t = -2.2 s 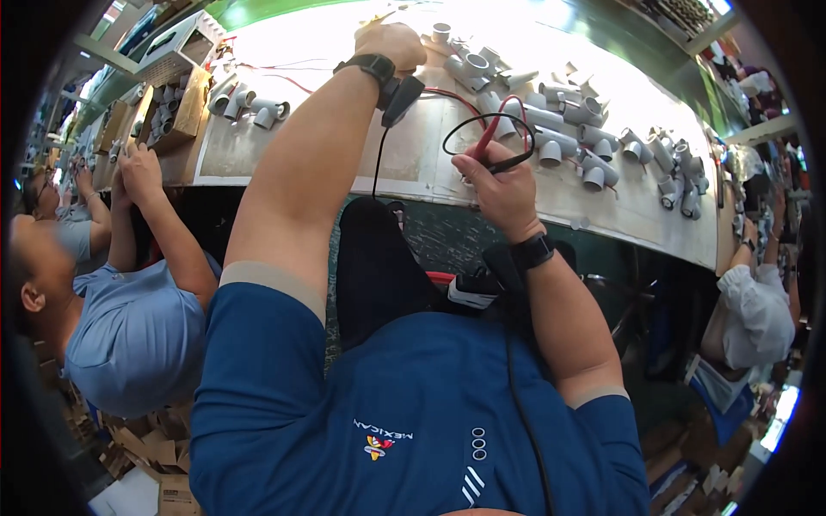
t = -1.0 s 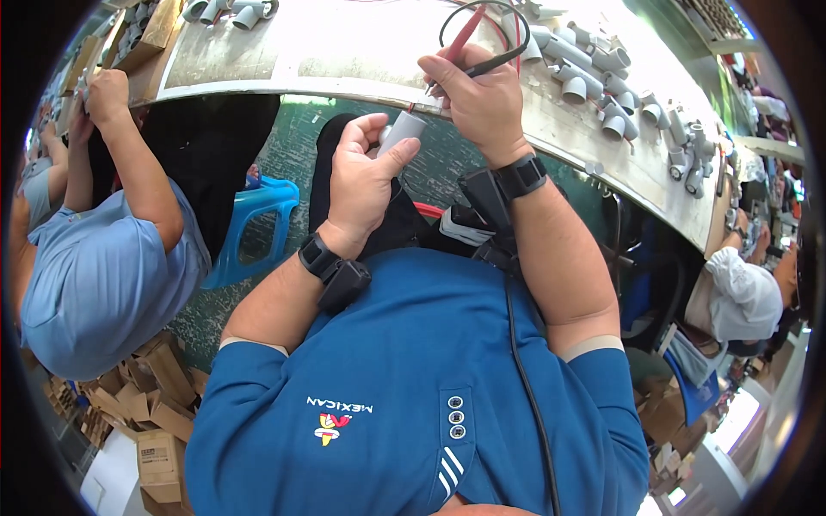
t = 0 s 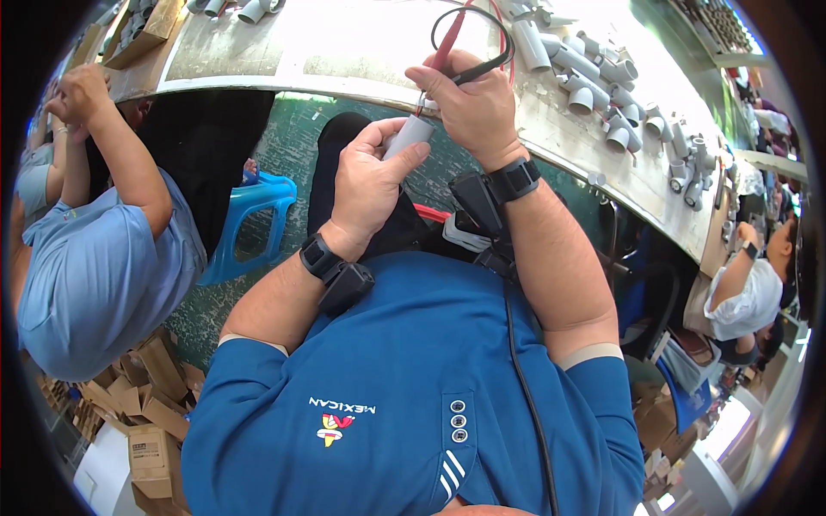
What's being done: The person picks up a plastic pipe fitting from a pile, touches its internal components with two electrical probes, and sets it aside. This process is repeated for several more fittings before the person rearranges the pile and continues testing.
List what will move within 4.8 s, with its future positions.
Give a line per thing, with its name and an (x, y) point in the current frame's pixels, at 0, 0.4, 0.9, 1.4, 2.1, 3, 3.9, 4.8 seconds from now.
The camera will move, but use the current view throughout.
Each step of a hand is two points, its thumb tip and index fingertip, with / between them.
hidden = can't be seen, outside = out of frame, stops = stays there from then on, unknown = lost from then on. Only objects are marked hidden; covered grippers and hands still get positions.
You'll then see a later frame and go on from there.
red and black test probes: (445, 62) (446, 65) (447, 69) (447, 70) (448, 69) (513, 79) (521, 78) (450, 66)
gray plastic pipe fitting: (409, 138) (406, 137) (412, 140) (410, 139) (406, 137) (272, 5) stops
gray plastic pipe fitting: outside outside outside outside outside outside (428, 169) (417, 152)
right hand: (414, 76)/(423, 72) (416, 75)/(425, 75) (418, 78)/(427, 81) (419, 81)/(427, 82) (421, 76)/(430, 79) (485, 83)/(486, 87) (489, 71)/(487, 76) (419, 81)/(427, 77)

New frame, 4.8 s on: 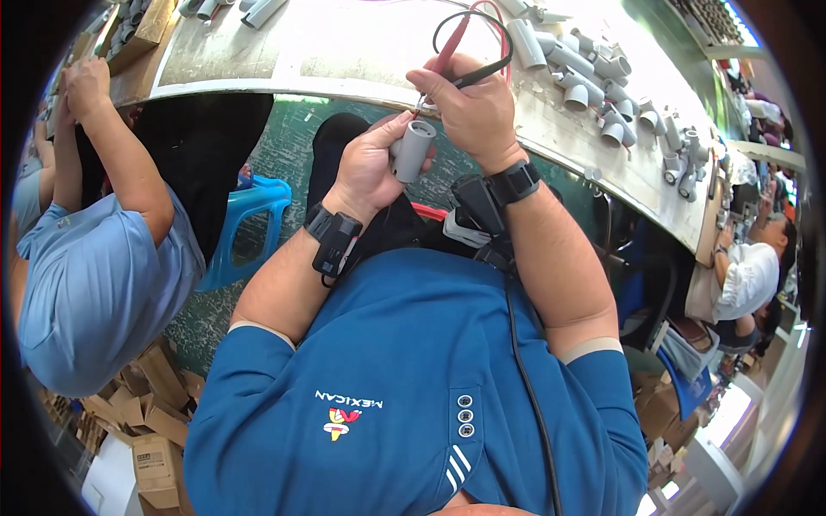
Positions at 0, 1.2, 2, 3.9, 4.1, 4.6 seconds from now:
red and black test probes: (445, 64) (448, 71) (501, 69) (463, 67) stops
gray plastic pipe fitting: (413, 151) (416, 152) (300, 27) hidden hidden hidden
gray plastic pipe fitting: outside outside outside (416, 134) stops
left hand: (400, 113)/(419, 116) (408, 110)/(427, 118) (319, 9)/(307, 3) (435, 143)/(421, 116) stops
right hand: (414, 79)/(422, 76) (418, 83)/(426, 80) (472, 66)/(474, 71) (433, 73)/(440, 73) stops

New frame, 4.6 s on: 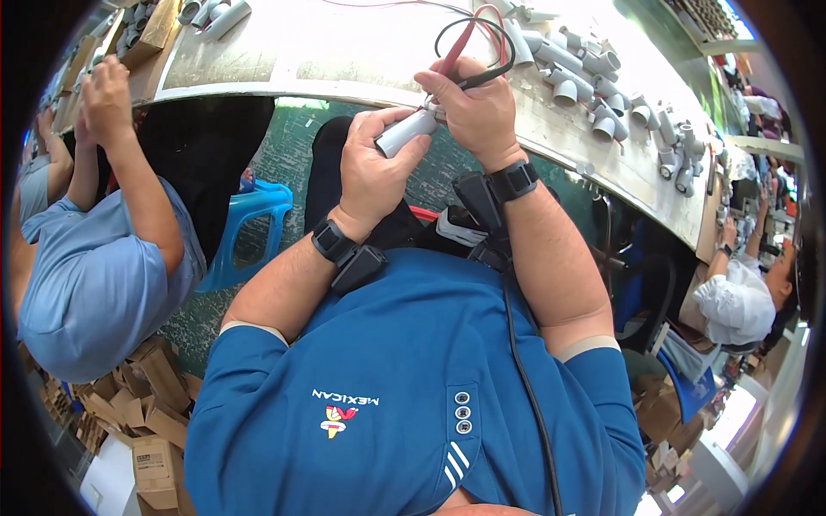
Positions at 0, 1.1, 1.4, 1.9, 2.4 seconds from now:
red and black test probes: (448, 70) (449, 75) (472, 77) (495, 86) (494, 89)
gray plastic pipe fitting: (405, 132) (404, 134) (334, 91) (268, 21) (268, 21)
left hand: (425, 140)/(413, 115) (421, 144)/(407, 121) (354, 92)/(334, 67) outside (497, 8)/outside
right hand: (420, 78)/(427, 75) (422, 86)/(430, 87) (447, 84)/(456, 87) (473, 91)/(486, 95) (475, 92)/(486, 93)

